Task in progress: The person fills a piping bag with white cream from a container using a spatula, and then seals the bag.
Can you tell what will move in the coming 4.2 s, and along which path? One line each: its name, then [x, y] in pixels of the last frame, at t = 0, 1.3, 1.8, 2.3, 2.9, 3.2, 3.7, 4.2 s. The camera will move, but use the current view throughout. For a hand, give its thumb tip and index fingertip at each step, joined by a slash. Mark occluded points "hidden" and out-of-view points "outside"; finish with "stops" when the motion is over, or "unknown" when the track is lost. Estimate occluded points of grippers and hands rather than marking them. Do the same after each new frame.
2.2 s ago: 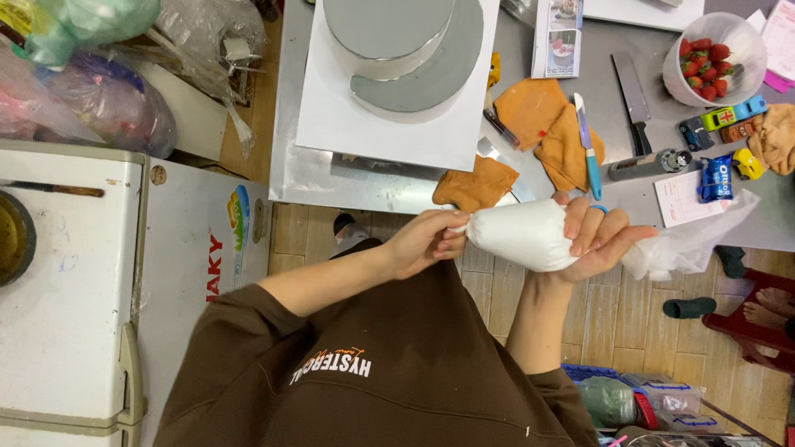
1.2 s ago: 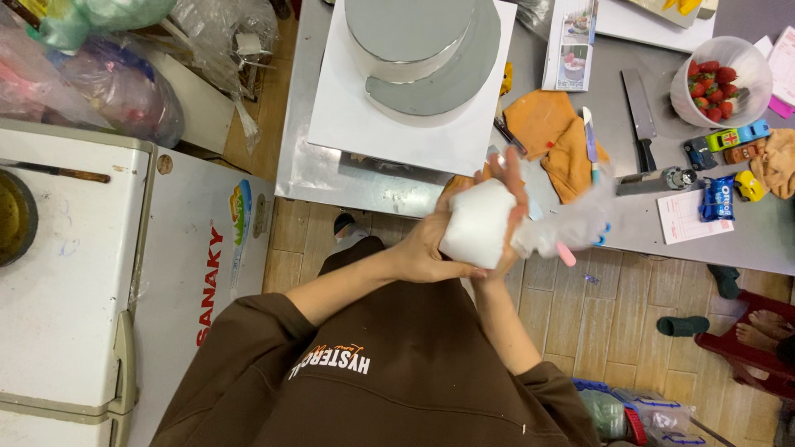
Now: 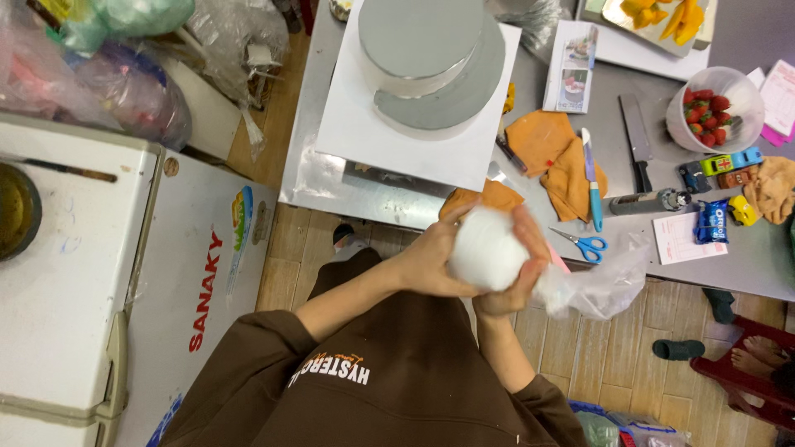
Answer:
white cream-filled piping bag: [489, 248] [432, 226] [481, 240] [483, 240] [505, 253] [492, 255] [487, 246] [521, 233]
left hand: [482, 293]/[499, 238] [440, 255]/[438, 199] [470, 294]/[487, 231] [469, 279]/[482, 244] [475, 287]/[488, 235] [466, 285]/[475, 231] [475, 278]/[478, 231] [450, 215]/[465, 214]
right hand: [542, 256]/[513, 225] [474, 257]/[456, 214] [512, 251]/[482, 216] [544, 229]/[501, 208] [597, 212]/[566, 241] [567, 205]/[537, 238] [555, 222]/[521, 223] [613, 215]/[573, 237]

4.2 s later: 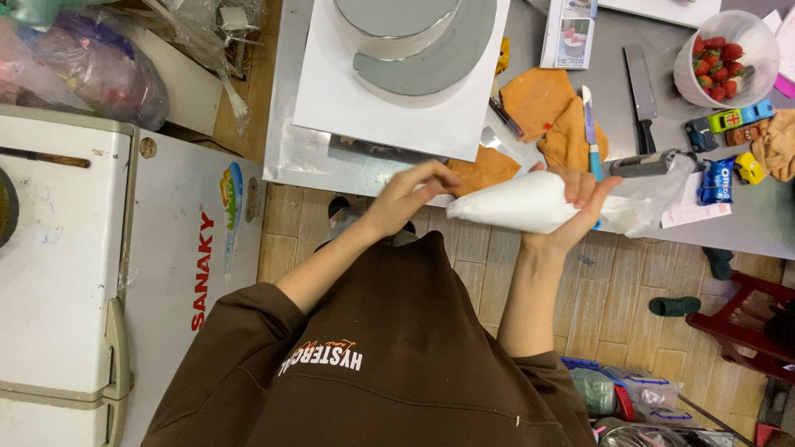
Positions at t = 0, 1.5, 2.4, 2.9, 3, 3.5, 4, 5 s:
white cream-filled piping bag: [522, 204] [616, 197] [616, 240] [615, 270] [614, 267] [611, 242] [609, 256] [586, 214]
small orange cloth: [482, 171] [482, 171] [482, 171] [488, 168] [486, 169] [445, 185] [400, 170] [336, 172]
left hand: [446, 188]/[462, 186] [440, 395]/[500, 386] [512, 419]/[543, 402] [464, 189]/[478, 182] [466, 188]/[469, 180] [444, 209]/[456, 186] [407, 176]/[416, 153] [357, 194]/[357, 171]
right hand: [620, 183]/[576, 207] [701, 215]/[669, 220] [694, 268]/[663, 269] [687, 297]/[660, 298] [683, 292]/[657, 293] [683, 259]/[659, 263] [681, 275]/[657, 277] [661, 217]/[635, 225]

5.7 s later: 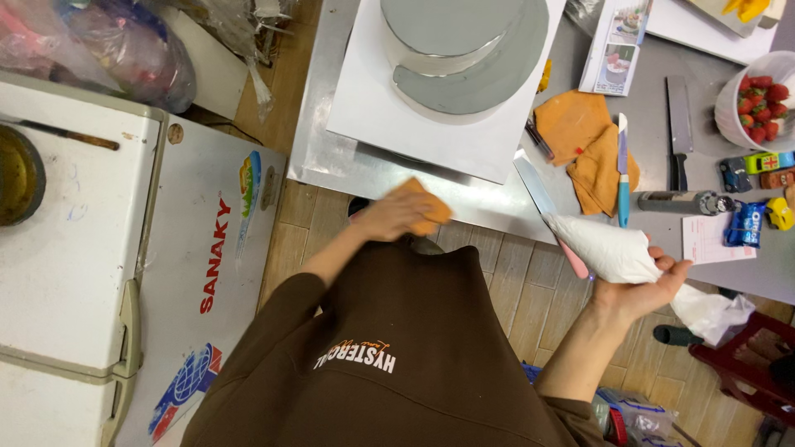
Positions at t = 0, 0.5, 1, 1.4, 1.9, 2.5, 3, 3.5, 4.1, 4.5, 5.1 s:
white cream-filled piping bag: [611, 251] [602, 242] [616, 268] [617, 236] [386, 230] [206, 172] [103, 220] [111, 183] [47, 240] [58, 240] [115, 219]
small orange cloth: [420, 206] [357, 197] [486, 194] [429, 174] [386, 196] stops
clear piping bag with metal nozzle: hidden hidden hidden outside outside outside outside [104, 197] [36, 254] [48, 253] [125, 218]
left hand: [412, 225]/[429, 216] [358, 211]/[379, 207] [479, 227]/[499, 187] [429, 197]/[427, 179] [299, 247]/[280, 214] outside [88, 256]/outside outside outside outside [52, 218]/[98, 198]
right hand: [693, 267]/[663, 270] [684, 256]/[654, 261] [692, 286]/[669, 282] [705, 244]/[670, 253] [463, 193]/[423, 230] [201, 149]/[211, 138] [97, 204]/[104, 188] [129, 197]/[139, 181] [137, 223]/[145, 207] [158, 221]/[162, 207] [208, 228]/[221, 196]

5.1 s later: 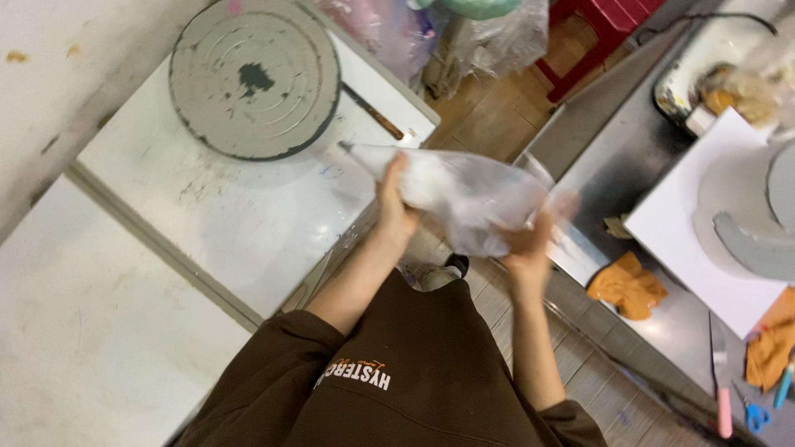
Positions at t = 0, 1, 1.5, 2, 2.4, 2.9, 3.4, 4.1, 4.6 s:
white cream-filled piping bag: [435, 184] [598, 315] [672, 375] [673, 379] [668, 369] [704, 398] [746, 432] [749, 380] [720, 367]
clear piping bag with metal nozzle: [460, 192] [745, 428] [711, 412] [703, 371] [774, 411] outside outside [771, 399] [733, 382]
left hand: [402, 158]/[405, 152] [755, 446]/[766, 444] outside outside [779, 412]/[794, 394] outside [738, 283]/[741, 281] [732, 394]/[742, 349] [620, 234]/[627, 225]
right hand: [527, 240]/[551, 220] [598, 347]/[609, 331] [667, 388]/[681, 375] [643, 365]/[692, 378] [646, 399]/[669, 362] outside/[779, 380] outside outside [787, 413]/[763, 392]

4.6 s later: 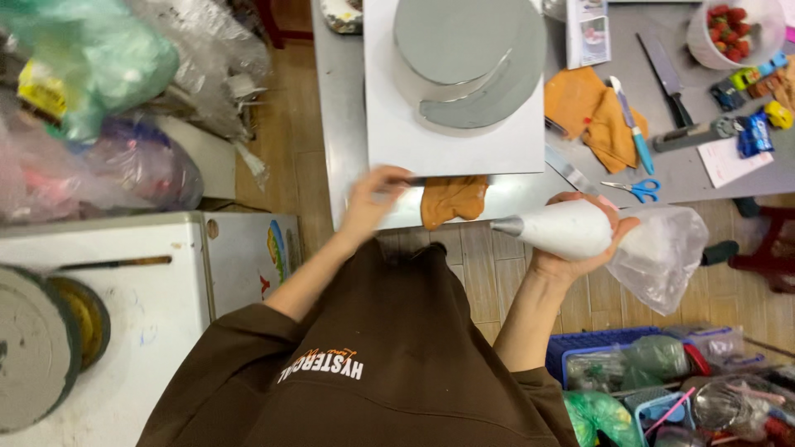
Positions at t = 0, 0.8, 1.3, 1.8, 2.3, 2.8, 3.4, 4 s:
white cream-filled piping bag: [568, 230] [664, 180] [687, 178] [693, 146] [687, 153] [670, 180] [700, 141] [639, 118]
clear piping bag with metal nozzle: [586, 233] [686, 187] [710, 177] [711, 142] [705, 151] [687, 179] [713, 140] [657, 110]
gray tiered cake on white board: [462, 68] [462, 68] [462, 68] [462, 68] [462, 68] [462, 68] [462, 68] [484, 110]
left hand: [407, 192]/[409, 177] [387, 140]/[375, 131] [432, 188]/[418, 183] [352, 194]/[382, 173] [381, 202]/[412, 187] [352, 198]/[394, 180] [379, 198]/[407, 184] [361, 213]/[401, 185]
right hand: [642, 226]/[605, 231] [721, 201]/[698, 156] [771, 189]/[756, 188] [780, 136]/[765, 143] [794, 138]/[749, 150] [780, 173]/[735, 182] outside/[764, 131] [753, 65]/[702, 96]

